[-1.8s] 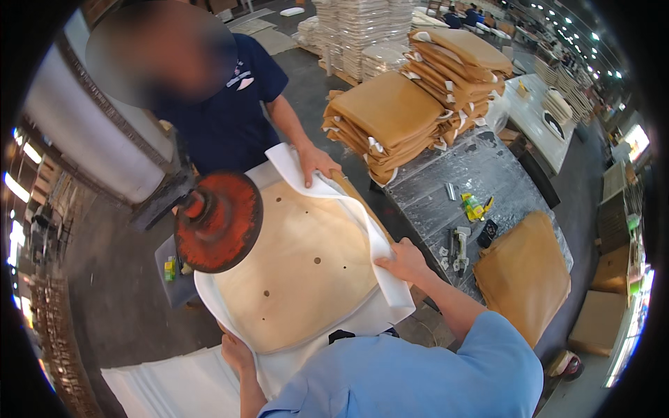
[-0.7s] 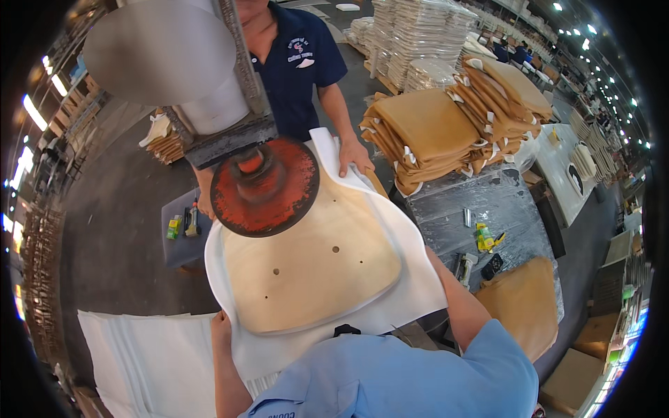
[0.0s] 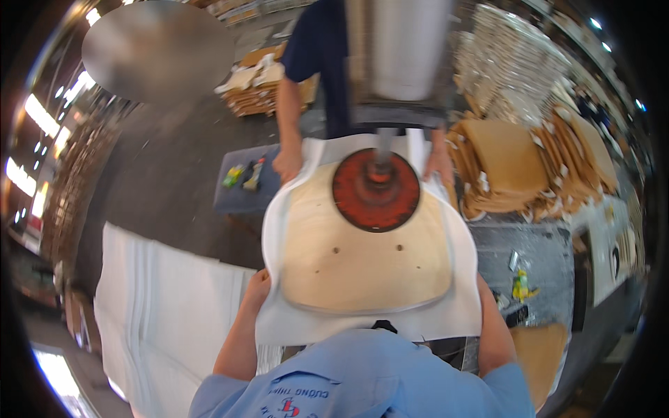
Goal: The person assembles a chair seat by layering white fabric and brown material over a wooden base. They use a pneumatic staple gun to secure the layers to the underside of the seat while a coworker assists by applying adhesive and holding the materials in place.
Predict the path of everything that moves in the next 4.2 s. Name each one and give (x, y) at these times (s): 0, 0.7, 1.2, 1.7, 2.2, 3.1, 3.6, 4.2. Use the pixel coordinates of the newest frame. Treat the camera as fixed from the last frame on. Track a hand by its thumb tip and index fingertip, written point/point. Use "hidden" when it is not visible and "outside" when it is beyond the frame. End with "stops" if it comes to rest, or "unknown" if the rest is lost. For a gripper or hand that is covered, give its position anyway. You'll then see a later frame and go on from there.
left hand: (277, 271)/(277, 273) (277, 268)/(281, 269) (276, 266)/(282, 271) (278, 266)/(283, 273) (322, 240)/(316, 234) (339, 278)/(341, 255) (347, 345)/(354, 347) (425, 322)/(431, 329)
right hand: (453, 268)/(449, 276) (459, 273)/(454, 282) (456, 271)/(451, 279) (452, 267)/(452, 277) (421, 230)/(421, 232) (378, 280)/(382, 252) (483, 287)/(487, 273) (436, 316)/(438, 320)

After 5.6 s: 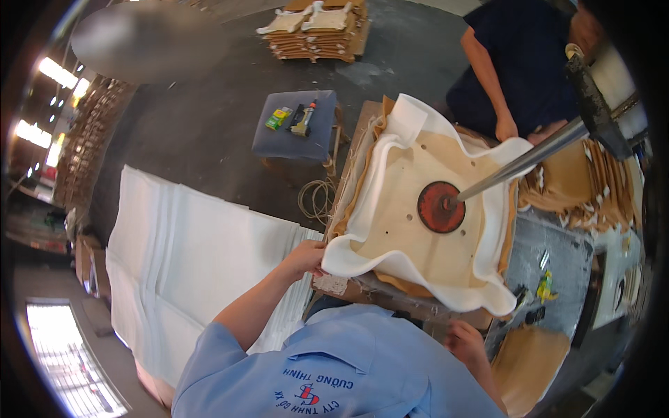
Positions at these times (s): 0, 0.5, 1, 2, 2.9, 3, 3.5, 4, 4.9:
wooden chair seat with white padding and brown cover: (429, 207) (431, 206) (432, 206) (436, 209) (437, 210) (438, 210) (449, 212) (450, 213) (442, 211)
grey pneumatic staple gun: (522, 299) (522, 299) (522, 299) (522, 299) (522, 299) (522, 299) (522, 299) (513, 308) (506, 346)
left hand: (337, 251)/(335, 257) (351, 256)/(350, 262) (348, 255)/(345, 263) (344, 292)/(341, 301) (367, 278)/(373, 294) (368, 277)/(374, 292) (374, 278)/(373, 287) (440, 312)/(446, 299) (448, 287)/(444, 282)
right hand: (456, 326)/(449, 323) (338, 256)/(329, 266) (347, 249)/(338, 261) (403, 294)/(391, 303) (434, 298)/(422, 314) (454, 298)/(440, 309) (476, 290)/(466, 300) (511, 307)/(514, 311) (505, 342)/(508, 339)

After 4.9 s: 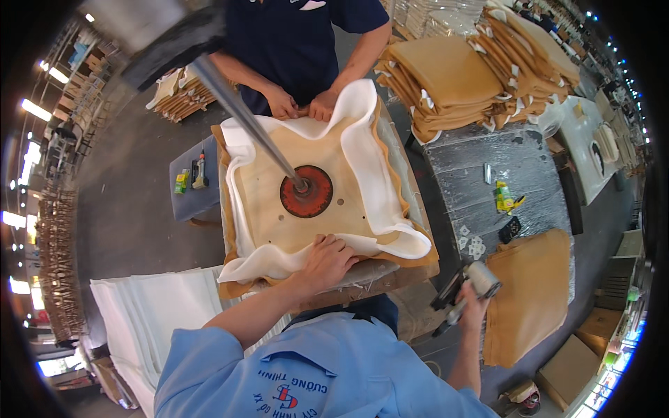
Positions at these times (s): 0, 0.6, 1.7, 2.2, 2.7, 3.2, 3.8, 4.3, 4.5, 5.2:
wooden chair seat with white padding and brown cover: (308, 194) (304, 193) (304, 196) (293, 196) (302, 195) (301, 194) (299, 194) (303, 194) (300, 194) (308, 195)
grey pneumatic staple gun: (470, 286) (388, 273) (380, 249) (374, 246) (375, 239) (374, 243) (318, 274) (318, 271) (339, 282) (373, 251)
left hand: (356, 260)/(350, 257) (353, 246)/(349, 245) (356, 243)/(353, 242) (351, 259)/(348, 254) (310, 283)/(303, 277) (306, 267)/(300, 269) (309, 265)/(306, 264) (305, 264)/(307, 261) (310, 269)/(312, 261) (360, 248)/(353, 240)
right hand: (465, 282)/(471, 277) (377, 282)/(380, 277) (368, 258)/(376, 259) (362, 250)/(372, 246) (361, 245)/(374, 243) (362, 251)/(375, 248) (310, 283)/(318, 286) (306, 278)/(322, 275) (329, 287)/(337, 278) (364, 256)/(371, 259)

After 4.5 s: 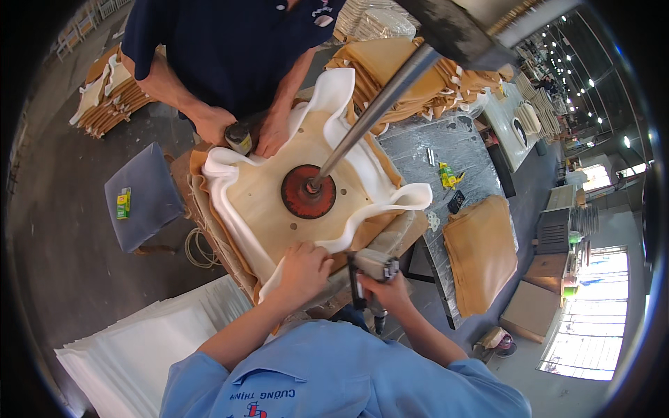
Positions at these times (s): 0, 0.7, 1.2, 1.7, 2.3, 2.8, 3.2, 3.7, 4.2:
grey pneumatic staple gun: (371, 270) (390, 235) (383, 230) (379, 233) (377, 236) (374, 241) (378, 243) (371, 246) (371, 248)
left hand: (330, 267)/(327, 260) (364, 237)/(354, 231) (362, 234)/(356, 232) (359, 238)/(354, 232) (354, 244)/(348, 241) (351, 245)/(345, 242) (348, 255)/(340, 247) (348, 250)/(343, 245) (342, 250)/(341, 244)
right hand: (358, 278)/(360, 268) (380, 242)/(384, 243) (373, 239)/(377, 229) (370, 243)/(376, 242) (367, 246)/(372, 242) (363, 249)/(371, 247) (367, 254)/(373, 252) (361, 256)/(368, 254) (359, 260)/(366, 259)

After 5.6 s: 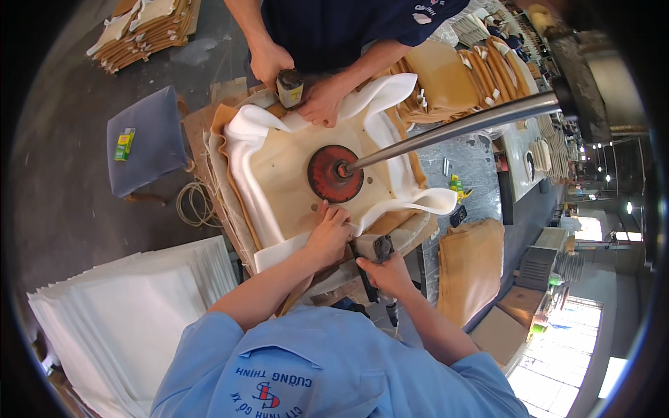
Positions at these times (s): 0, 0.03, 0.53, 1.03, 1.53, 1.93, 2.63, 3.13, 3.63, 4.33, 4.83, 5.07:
grey pneumatic staple gun: (373, 252) (374, 250) (370, 254) (367, 251) (378, 272) (370, 269) (371, 266) (369, 265) (366, 262) (367, 263) stops
left hand: (346, 239)/(349, 236) (345, 238)/(349, 235) (348, 236)/(350, 234) (349, 235)/(351, 233) (336, 275)/(341, 269) (314, 314)/(320, 304) (260, 268)/(256, 246) (265, 273)/(261, 247) (267, 272)/(256, 247) (263, 275)/(258, 252) stops
right hand: (359, 261)/(367, 267) (359, 261)/(368, 268) (355, 262)/(361, 269) (352, 261)/(360, 266) (364, 277)/(369, 269) (354, 275)/(366, 258) (354, 270)/(364, 257) (353, 270)/(363, 257) (350, 272)/(360, 248) (352, 274)/(362, 248) stops

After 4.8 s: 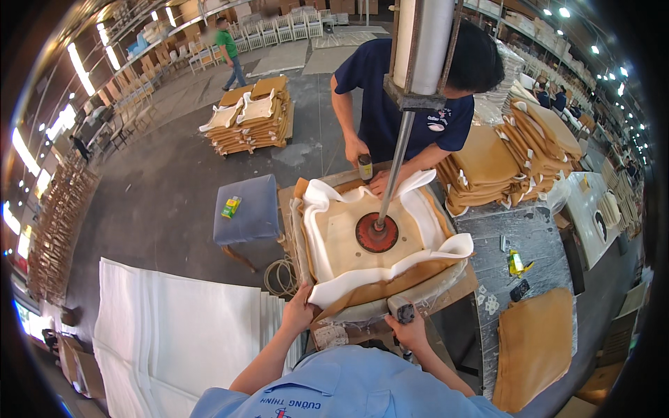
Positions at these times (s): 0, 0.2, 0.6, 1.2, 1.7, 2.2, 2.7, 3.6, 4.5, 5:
wooden chair seat with white padding and brown cover: (373, 237) (375, 237) (374, 237) (374, 236) (374, 236) (376, 237) (370, 239) (376, 241) (381, 245) (382, 249)
grey pneumatic staple gun: (402, 311) (404, 311) (404, 311) (405, 311) (405, 311) (413, 313) (391, 359) (434, 316) (437, 299) (433, 292)
left hand: (312, 303)/(312, 285) (313, 304)/(313, 286) (312, 303)/(312, 285) (311, 302)/(312, 285) (307, 298)/(310, 283) (311, 294)/(321, 275) (343, 321)/(349, 302) (402, 306)/(398, 300) (415, 293)/(411, 293) (415, 293)/(414, 291)
right hand: (385, 317)/(398, 299) (387, 316)/(400, 298) (386, 317)/(398, 301) (386, 317)/(397, 302) (386, 314)/(395, 308) (396, 312)/(403, 312) (374, 369)/(386, 340) (420, 317)/(433, 304) (425, 301)/(427, 303) (420, 294)/(426, 300)

